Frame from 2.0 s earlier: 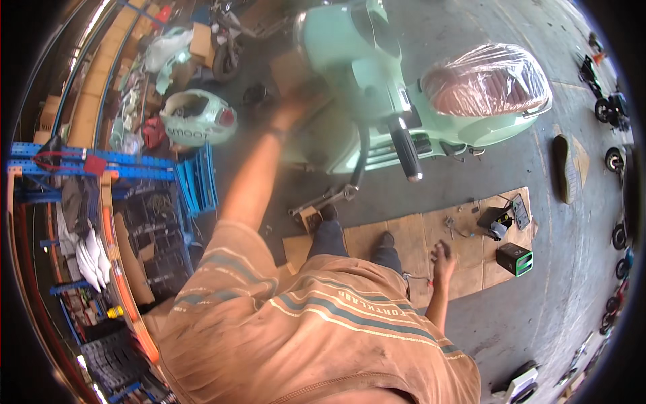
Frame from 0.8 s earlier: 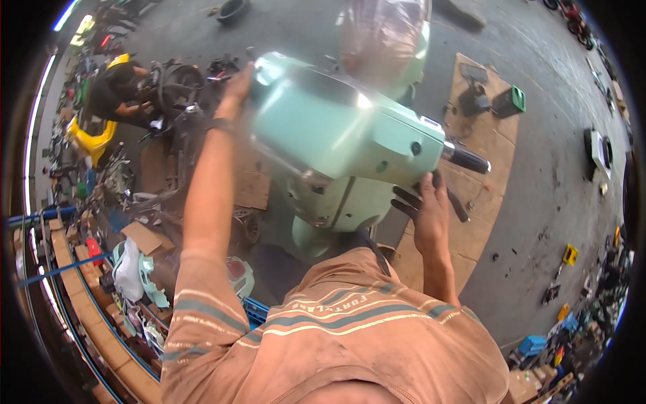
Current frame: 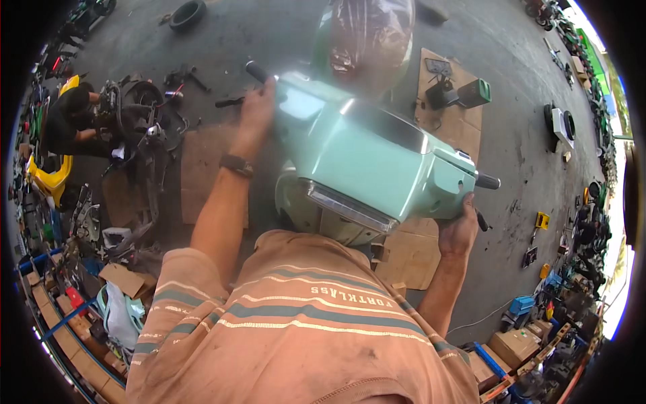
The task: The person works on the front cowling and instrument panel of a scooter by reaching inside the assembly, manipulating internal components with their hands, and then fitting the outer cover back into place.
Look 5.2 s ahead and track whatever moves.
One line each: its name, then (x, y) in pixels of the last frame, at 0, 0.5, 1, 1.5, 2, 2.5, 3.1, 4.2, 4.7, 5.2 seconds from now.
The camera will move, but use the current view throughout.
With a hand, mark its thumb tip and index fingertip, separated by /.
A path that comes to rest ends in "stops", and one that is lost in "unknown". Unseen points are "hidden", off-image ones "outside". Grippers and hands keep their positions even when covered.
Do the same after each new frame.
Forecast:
mint green front headlight cowling: (361, 170) (355, 179) (354, 208) (343, 220) (351, 198) (347, 206) (350, 189) (350, 224) (342, 231) (333, 229)
scooter handlebar with instrument panel: (386, 123) (378, 121) (373, 130) (368, 140) (375, 130) (372, 131) (382, 119) stops
left hand: (270, 77)/(274, 93) (265, 82)/(267, 91) (258, 87)/(266, 107) (255, 91)/(249, 98) (277, 79)/(280, 89) (271, 82)/(275, 94) (369, 145)/(358, 117) (348, 233)/(344, 221) (331, 221)/(338, 210) (378, 137)/(389, 124)
right hand: (473, 188)/(459, 175) (466, 198)/(453, 187) (471, 200)/(458, 192) (478, 206)/(474, 216) (474, 172)/(471, 181) (471, 180)/(469, 189) (381, 149)/(407, 140) (358, 243)/(382, 229) (364, 261)/(372, 248) (362, 263)/(369, 251)

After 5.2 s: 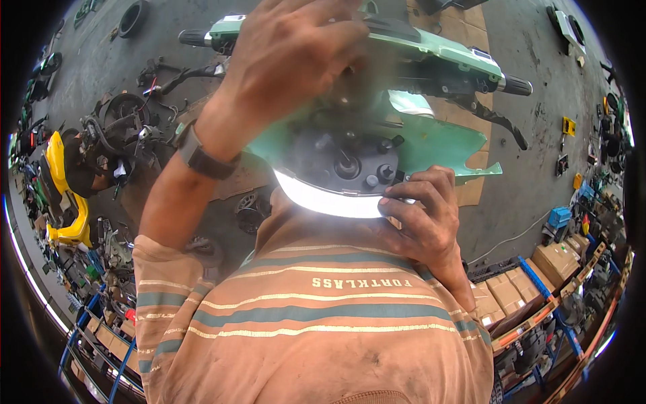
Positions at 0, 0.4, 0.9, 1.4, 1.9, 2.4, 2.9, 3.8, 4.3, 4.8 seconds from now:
left hand: (359, 51)/(368, 28) (336, 39)/(336, 24) (311, 91)/(316, 69) (323, 83)/(335, 61) (319, 86)/(333, 73) (294, 118)/(319, 116) (304, 111)/(319, 89) (313, 67)/(341, 61) (311, 69)/(331, 67) (331, 78)/(324, 84)
right hand: (383, 219)/(387, 207) (438, 186)/(459, 180) (422, 112)/(430, 90) (405, 86)/(413, 73) (389, 96)/(405, 83) (378, 111)/(393, 84) (361, 93)/(362, 78) (393, 87)/(382, 77) (384, 97)/(364, 78) (407, 106)/(394, 101)

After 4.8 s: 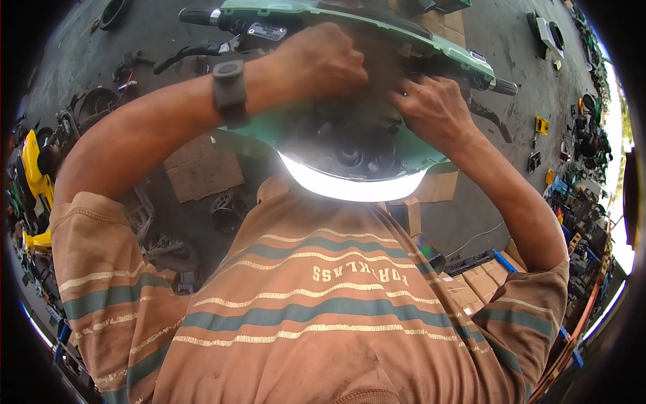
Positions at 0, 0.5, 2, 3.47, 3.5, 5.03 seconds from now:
mint green front headlight cowling: (350, 172) (350, 172) (350, 172) (352, 159) (353, 158) (355, 137)
left hand: (336, 69)/(328, 74) (338, 74)/(332, 79) (291, 72)/(298, 68) (240, 149)/(272, 140) (241, 150)/(273, 142) (219, 111)/(243, 98)
right hand: (407, 99)/(395, 94) (398, 89)/(386, 79) (399, 93)/(399, 94) (459, 161)/(461, 144) (462, 162)/(462, 144) (473, 146)/(473, 145)

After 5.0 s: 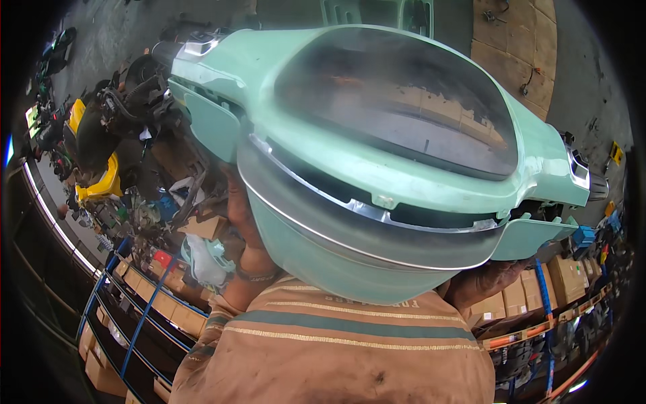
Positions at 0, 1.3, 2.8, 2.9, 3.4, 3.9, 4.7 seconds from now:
mint green front headlight cowling: (353, 252) (349, 238) (364, 238) (364, 243) (358, 217) (361, 198) (350, 211)
left hand: (224, 170)/(255, 140) (224, 173)/(251, 153) (238, 168)/(281, 137) (241, 178)/(286, 146) (268, 166)/(263, 138) (266, 152)/(288, 112) (253, 163)/(284, 121)
right hand: (516, 252)/(526, 229) (484, 233)/(515, 219) (482, 246)/(499, 221) (478, 250)/(496, 226) (516, 293)/(526, 279) (483, 194)/(435, 140) (490, 177)/(471, 136)

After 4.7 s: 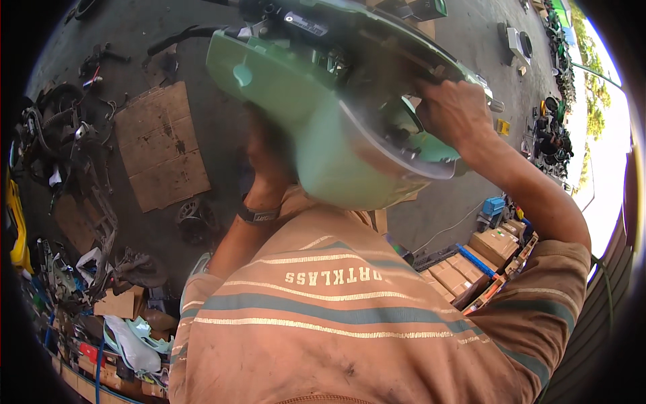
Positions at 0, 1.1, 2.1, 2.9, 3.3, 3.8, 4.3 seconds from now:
mint green front headlight cowling: (348, 151) (358, 147) (358, 144) (351, 181) (377, 176) stops
left hand: (256, 110)/(279, 82) (248, 96)/(283, 71) (230, 110)/(250, 83) (243, 127)/(225, 107) (330, 77)/(329, 60) (354, 77)/(351, 61) (343, 67)/(329, 54)
right hand: (438, 100)/(417, 85) (428, 91)/(425, 92) (422, 98)/(420, 98) (421, 102)/(417, 87) (432, 106)/(429, 103) (423, 93)/(420, 86) (384, 109)/(378, 108)

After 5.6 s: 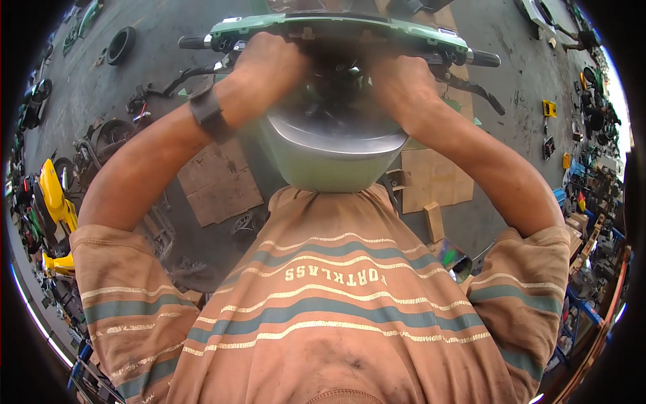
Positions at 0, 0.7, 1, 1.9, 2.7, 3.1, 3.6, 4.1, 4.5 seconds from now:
scooter handlebar with instrument panel: (338, 22) (338, 22) (338, 22) (338, 22) (327, 25) (326, 29) hidden hidden hidden
left hand: (282, 67)/(300, 64) (293, 66)/(306, 64) (276, 73)/(307, 61) (198, 122)/(225, 103) (227, 125)/(215, 103) (221, 134)/(226, 117) (189, 134)/(200, 108) (194, 137)/(183, 123) (173, 112)/(180, 99)
right hand: (385, 85)/(387, 89) (364, 96)/(360, 92) (409, 93)/(403, 70) (464, 128)/(451, 119) (474, 136)/(461, 124) (471, 148)/(479, 135) (480, 126)/(468, 107) (467, 124)/(446, 111) (462, 114)/(438, 108)

